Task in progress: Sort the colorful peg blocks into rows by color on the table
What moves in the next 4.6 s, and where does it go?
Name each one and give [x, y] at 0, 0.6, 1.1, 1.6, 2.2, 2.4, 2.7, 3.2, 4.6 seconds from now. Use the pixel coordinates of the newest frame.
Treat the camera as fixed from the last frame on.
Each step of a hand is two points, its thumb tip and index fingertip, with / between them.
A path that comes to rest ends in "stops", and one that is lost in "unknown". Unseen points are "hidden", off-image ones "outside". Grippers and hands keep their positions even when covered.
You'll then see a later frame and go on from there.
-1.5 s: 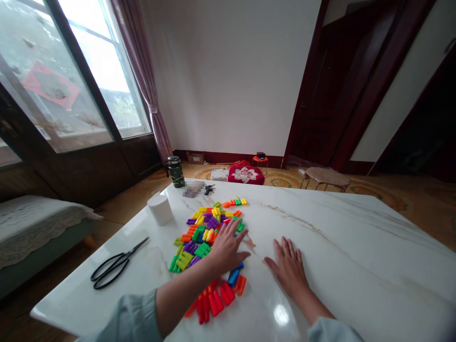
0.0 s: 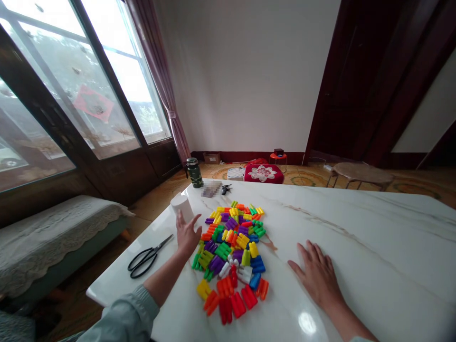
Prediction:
pile of colorful peg blocks: [230, 252] [230, 252] [230, 252] [230, 252] [230, 242] [235, 244] [231, 247] [232, 236] [254, 248]
white paper roll: [182, 207] [187, 199] [192, 201] [179, 200] stops
left hand: [201, 225]/[201, 215] [193, 208]/[191, 207] [197, 205]/[190, 203] [186, 208]/[180, 208] [259, 288]/[253, 249] [242, 252]/[237, 230] [206, 248]/[199, 237] [232, 275]/[220, 255] [235, 232]/[234, 223]
right hand: [292, 260]/[299, 245] [293, 262]/[300, 246] [294, 261]/[299, 247] [294, 261]/[299, 247] [294, 260]/[300, 246] [294, 259]/[299, 246] [290, 257]/[298, 246] [243, 274]/[245, 249] [284, 269]/[285, 248]

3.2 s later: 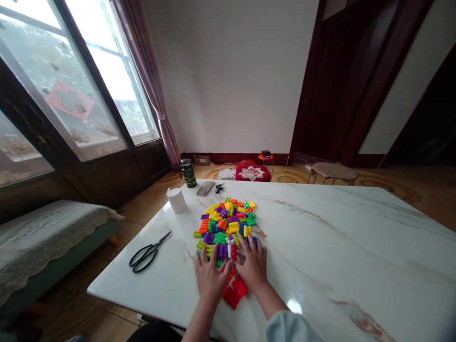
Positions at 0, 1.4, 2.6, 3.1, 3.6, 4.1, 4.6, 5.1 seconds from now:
pile of colorful peg blocks: [227, 231] [247, 240] [258, 247] [260, 245] [262, 249] [258, 248] [261, 250] [262, 248]
left hand: [229, 262]/[218, 246] [231, 225]/[229, 218] [252, 205]/[249, 202] [272, 206]/[269, 199] [275, 212]/[274, 212] [233, 208]/[231, 203] [241, 205]/[241, 209] [228, 243]/[219, 232]
right hand: [239, 260]/[240, 240] [274, 253]/[274, 236] [285, 247]/[292, 232] [285, 247]/[294, 232] [283, 246]/[293, 231] stops

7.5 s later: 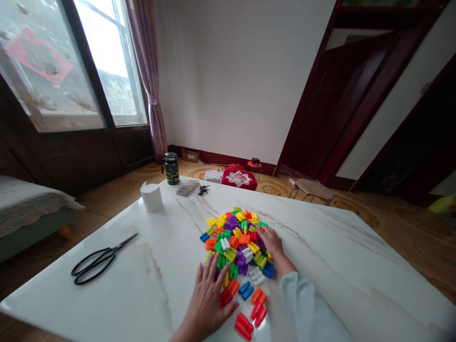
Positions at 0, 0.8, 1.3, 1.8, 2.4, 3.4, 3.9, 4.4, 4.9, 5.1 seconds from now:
left hand: [232, 301]/[231, 264] [224, 299]/[233, 272] [227, 298]/[233, 270] [229, 294]/[232, 269] [224, 249]/[222, 232] [224, 259]/[223, 240] [223, 258]/[223, 240] [223, 258]/[225, 241] stops
right hand: [257, 229]/[260, 228] [255, 228]/[256, 227] [252, 277]/[260, 256] [251, 272]/[258, 254] [266, 257]/[267, 249] [261, 236]/[258, 234] [248, 267]/[251, 260] [253, 251]/[253, 245] [256, 243]/[252, 238] [255, 236]/[251, 232]

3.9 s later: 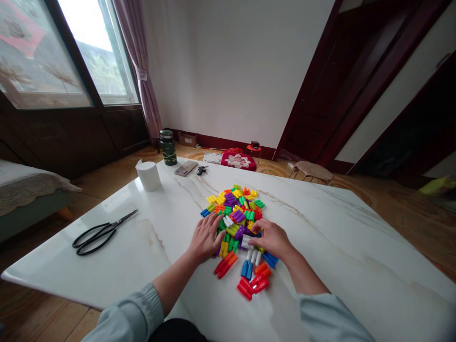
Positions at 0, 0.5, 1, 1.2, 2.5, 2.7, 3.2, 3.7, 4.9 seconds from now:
green peg block: hidden hidden hidden hidden [257, 202] [259, 202] [277, 206] [266, 207] [264, 219]
left hand: [224, 231]/[224, 215] [225, 231]/[226, 216] [225, 230]/[228, 217] [224, 231]/[227, 217] [222, 230]/[226, 217] [222, 231]/[226, 217] [222, 231]/[226, 217] [222, 231]/[225, 216] [262, 227]/[252, 227]
right hand: [249, 239]/[252, 233] [254, 224]/[254, 219] [256, 218]/[253, 214] [256, 210]/[252, 207] [258, 209]/[255, 207] [243, 208]/[244, 203] [277, 208]/[275, 206] [267, 210]/[264, 207] [258, 219]/[259, 223]

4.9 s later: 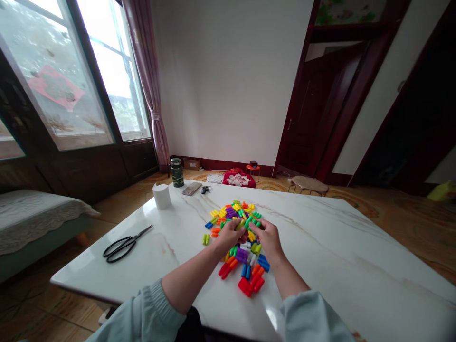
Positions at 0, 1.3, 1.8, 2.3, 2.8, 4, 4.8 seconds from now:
green peg block: [255, 221] [276, 230] [270, 219] [266, 216] hidden [266, 216] [266, 216]
left hand: [253, 228]/[246, 229] [244, 248]/[248, 244] [251, 263]/[256, 250] [250, 263]/[255, 250] [250, 264]/[253, 249] [245, 237]/[239, 237] [243, 235]/[247, 231]
right hand: [249, 221]/[252, 226] [279, 230]/[277, 228] [273, 220]/[272, 218] [269, 218]/[267, 214] [261, 219]/[251, 214] [244, 238]/[246, 226] [246, 228]/[251, 224]

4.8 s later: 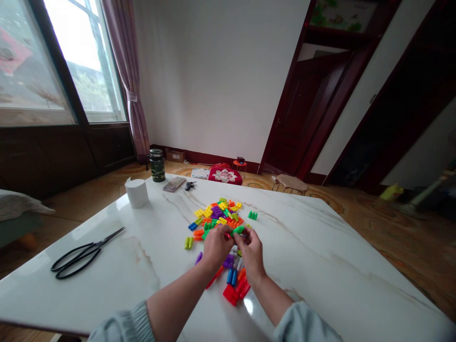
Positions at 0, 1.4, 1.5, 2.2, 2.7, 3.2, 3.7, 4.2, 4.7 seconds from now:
green peg block: [238, 230] [261, 218] stops
left hand: [230, 238]/[234, 234] [228, 242]/[231, 240] [226, 242]/[229, 240] [221, 248]/[223, 244] [221, 246]/[224, 243] [220, 248]/[225, 246] [210, 241]/[214, 238] [212, 254]/[220, 251] [220, 268]/[230, 257]
right hand: [235, 232]/[239, 227] [265, 222]/[268, 217] [266, 226]/[269, 221] [247, 243]/[251, 237] [253, 246]/[255, 239] [256, 241]/[257, 239] [249, 244]/[248, 241] [239, 255]/[234, 246] [233, 256]/[230, 246]

